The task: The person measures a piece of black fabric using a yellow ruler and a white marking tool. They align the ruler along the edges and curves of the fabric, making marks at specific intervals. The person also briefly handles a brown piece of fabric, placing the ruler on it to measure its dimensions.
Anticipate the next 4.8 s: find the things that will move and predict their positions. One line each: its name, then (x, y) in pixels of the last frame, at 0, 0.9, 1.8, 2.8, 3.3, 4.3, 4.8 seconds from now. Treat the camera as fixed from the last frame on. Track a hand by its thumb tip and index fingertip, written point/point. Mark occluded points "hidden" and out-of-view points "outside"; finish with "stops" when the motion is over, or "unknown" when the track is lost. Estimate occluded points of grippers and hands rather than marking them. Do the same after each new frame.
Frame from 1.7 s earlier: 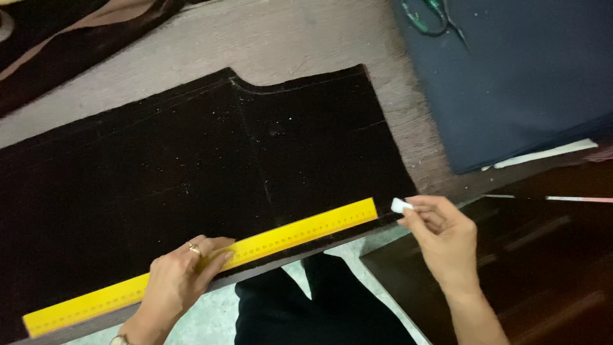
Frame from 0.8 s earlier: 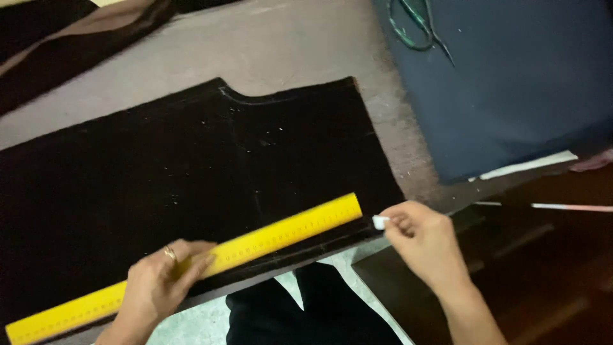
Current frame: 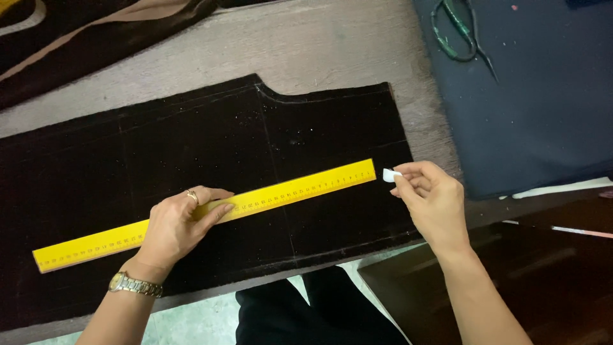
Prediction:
yellow ruler: (204, 216) (188, 218) (366, 213) (373, 223) (371, 222) (386, 237) (383, 246)
white tailor's chalk: (391, 175) (385, 192) (386, 283) (385, 294) (383, 295) (387, 182) (380, 168)
left hand: (229, 206)/(228, 200) (223, 208)/(225, 199) (375, 202)/(365, 149) (376, 212)/(373, 160) (376, 212)/(372, 161) (382, 215)/(373, 161) (376, 229)/(364, 181)
right hand: (398, 180)/(396, 169) (392, 192)/(386, 188) (387, 292)/(388, 285) (379, 308)/(390, 298) (377, 308)/(387, 298) (392, 186)/(391, 185) (384, 171)/(385, 173)

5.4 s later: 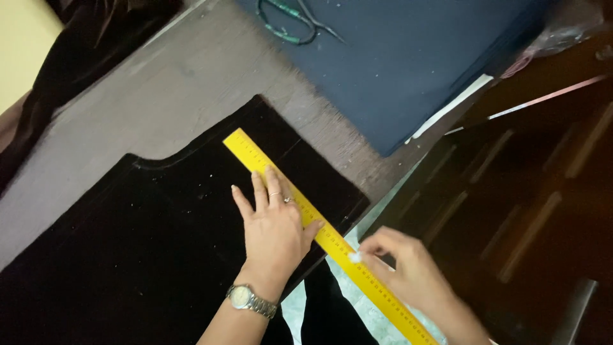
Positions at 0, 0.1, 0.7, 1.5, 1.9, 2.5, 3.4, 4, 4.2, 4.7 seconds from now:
yellow ruler: (328, 240) (327, 238) (397, 257) (405, 261) (406, 260) (407, 259) (395, 247) stops
white tailor's chalk: (355, 257) (345, 269) (416, 285) (425, 288) (422, 284) (427, 277) (323, 157) (355, 204) (363, 216) (387, 251)
left hand: (324, 224)/(278, 176) (323, 223)/(277, 172) (339, 220)/(337, 187) (334, 217)/(339, 190) (334, 217)/(337, 188) (334, 216)/(337, 189) (332, 208)/(336, 186) (332, 210)/(333, 192) stops
right hand: (361, 260)/(360, 257) (349, 270)/(347, 271) (424, 290)/(421, 287) (435, 294)/(431, 290) (431, 289)/(428, 287) (437, 281)/(434, 281) (328, 156)/(317, 154) (325, 156)/(323, 160) (339, 149)/(338, 150) (391, 253)/(389, 254)

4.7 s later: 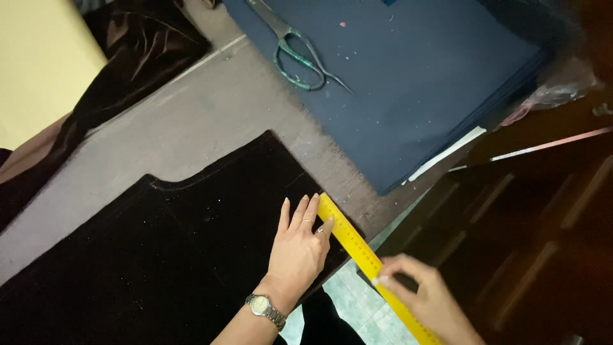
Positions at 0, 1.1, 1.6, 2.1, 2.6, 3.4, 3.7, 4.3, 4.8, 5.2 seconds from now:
yellow ruler: (381, 278) (191, 180) (202, 228) (261, 257) (180, 175) (293, 227) stops
white tailor's chalk: (376, 281) (363, 134) (356, 169) (337, 185) (324, 259) (350, 296) stops
left hand: (328, 238)/(330, 219) (163, 305)/(167, 292) (147, 325)/(158, 317) (201, 310)/(203, 307) (213, 206)/(201, 203) (301, 240)/(279, 199) stops
right hand: (380, 282)/(379, 284) (370, 134)/(371, 133) (359, 173)/(358, 168) (339, 189)/(337, 183) (330, 258)/(320, 251) (354, 299)/(352, 300) (346, 309)/(351, 298) (347, 306)/(352, 297) (347, 308)/(352, 298) (351, 306)/(354, 301)

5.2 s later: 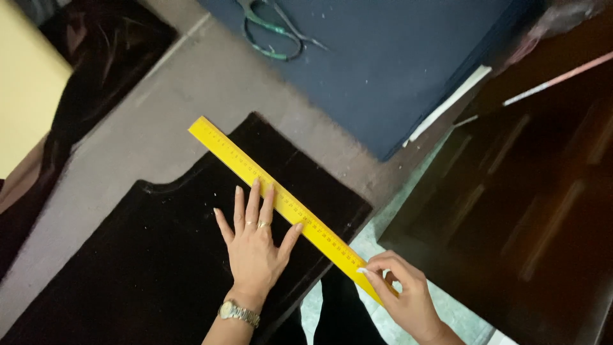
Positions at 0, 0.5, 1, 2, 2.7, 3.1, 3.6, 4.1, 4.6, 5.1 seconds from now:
yellow ruler: (291, 210) (385, 46) (374, 22) (378, 35) (381, 36) (385, 37) (306, 107) (284, 211) stops
white tailor's chalk: (362, 271) (427, 115) (403, 59) (368, 80) (406, 86) (423, 98) (393, 199) (358, 277) stops
left hand: (302, 226)/(271, 185) (257, 264)/(235, 234) (242, 283)/(218, 260) (250, 273)/(229, 251) (240, 278)/(219, 257) (240, 276)/(219, 254) (234, 230)/(196, 202) (288, 222)/(256, 185) (292, 223)/(262, 185) (293, 223)/(263, 186)
right hand: (363, 279)/(365, 275) (430, 116)/(435, 118) (402, 59)/(407, 62) (368, 82)/(374, 78) (403, 90)/(413, 88) (424, 103)/(429, 105) (401, 207)/(404, 204) (359, 286)/(361, 282) stops

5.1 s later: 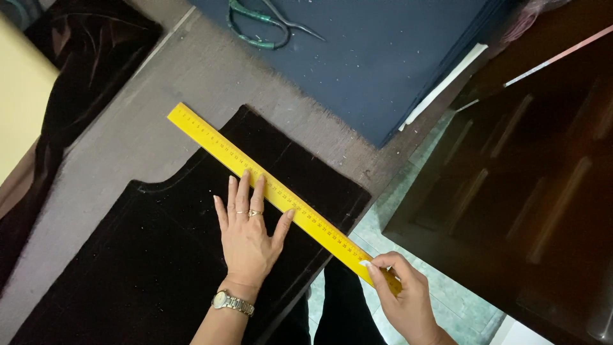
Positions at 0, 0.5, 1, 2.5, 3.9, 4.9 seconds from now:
yellow ruler: (284, 199) (284, 200) (295, 209) stops
white tailor's chalk: (365, 264) (365, 263) (371, 206) (302, 167) (279, 161) (275, 162)
left hand: (293, 212)/(260, 176) (293, 212)/(261, 175) (294, 212)/(262, 176) (302, 216)/(273, 160) (307, 216)/(270, 179) (307, 218)/(273, 179)
right hand: (365, 276)/(369, 265) (367, 274)/(370, 265) (374, 216)/(374, 209) (307, 160)/(307, 165) (283, 162)/(280, 159) (280, 164)/(275, 164)

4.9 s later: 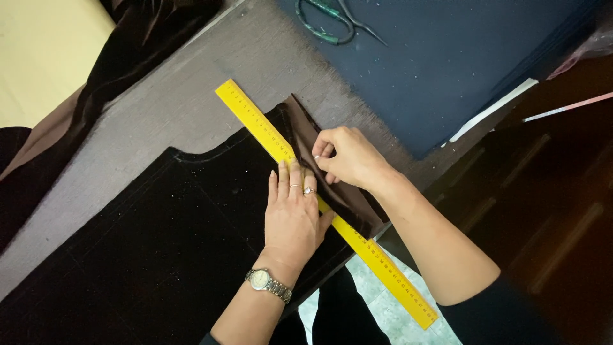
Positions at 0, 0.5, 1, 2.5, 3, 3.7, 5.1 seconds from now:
black cut fabric piece: (192, 244) (192, 244) (192, 244) (192, 244) (190, 242) (193, 238) (120, 299)
left hand: (334, 218)/(308, 174) (334, 218)/(310, 178) (334, 217)/(313, 188) (336, 216)/(308, 184) (335, 218)/(306, 182) (344, 221)/(314, 183) (152, 171)/(148, 170)
right hand: (322, 161)/(316, 159) (322, 162)/(315, 160) (334, 176)/(330, 176) (353, 198)/(347, 200) (362, 207)/(354, 209) (395, 242)/(385, 242) unknown

